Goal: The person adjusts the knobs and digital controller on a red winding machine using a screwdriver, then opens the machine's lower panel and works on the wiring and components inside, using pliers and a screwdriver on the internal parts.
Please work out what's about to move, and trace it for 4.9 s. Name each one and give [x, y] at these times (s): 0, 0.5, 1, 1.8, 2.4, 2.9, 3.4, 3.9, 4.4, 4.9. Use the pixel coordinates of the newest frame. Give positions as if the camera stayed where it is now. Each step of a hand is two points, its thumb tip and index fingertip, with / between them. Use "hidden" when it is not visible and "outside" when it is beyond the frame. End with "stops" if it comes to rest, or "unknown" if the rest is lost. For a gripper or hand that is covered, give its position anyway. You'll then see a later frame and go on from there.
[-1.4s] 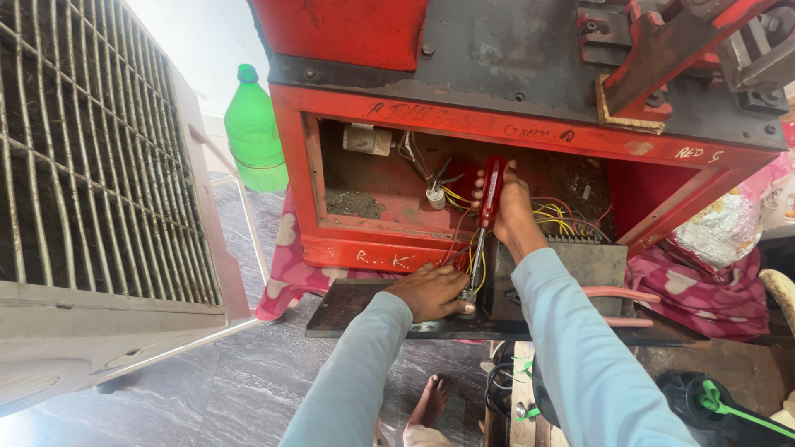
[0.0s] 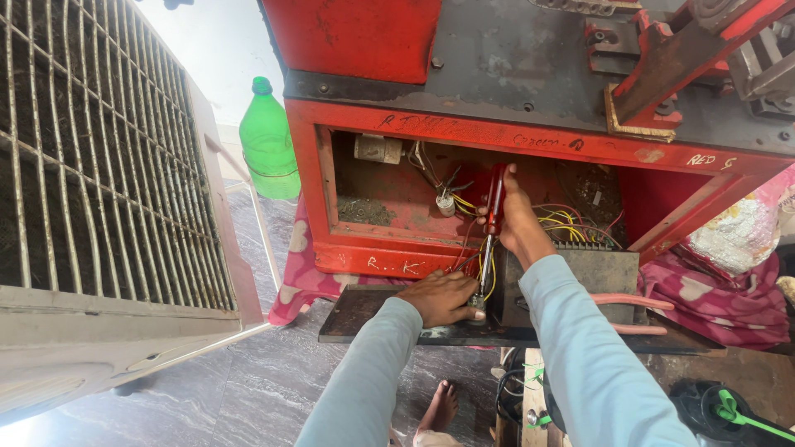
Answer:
left hand: [484, 315]/[475, 290] [483, 315]/[473, 290] [481, 316]/[473, 291] [484, 314]/[473, 280] [482, 315]/[467, 271] [482, 315]/[468, 269] [483, 316]/[468, 275] [481, 314]/[466, 277] [482, 316]/[465, 288] [480, 317]/[461, 293]
right hand: [511, 161]/[484, 183] [517, 155]/[483, 181] [522, 157]/[482, 187] [500, 166]/[476, 187] [507, 167]/[483, 190] [502, 156]/[484, 196] [504, 162]/[485, 200] [497, 168]/[475, 186] [497, 167]/[486, 168] [478, 172]/[479, 189]

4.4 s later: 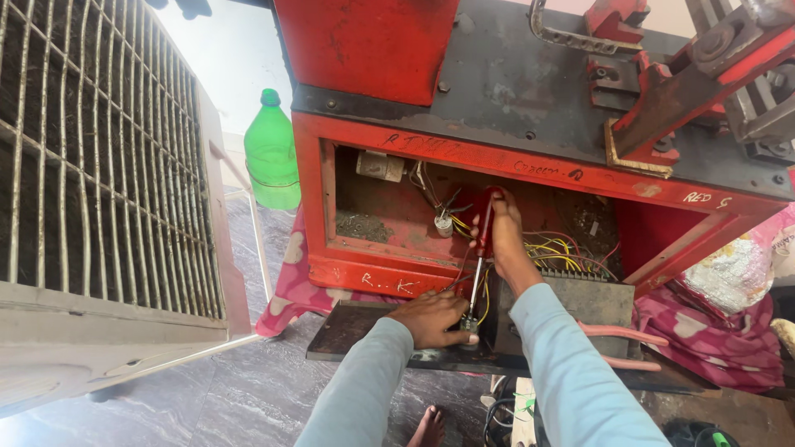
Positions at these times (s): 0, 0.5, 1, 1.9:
right hand: [496, 193]/[486, 193] [477, 196]/[478, 213] [496, 185]/[488, 215] [466, 207]/[469, 216]

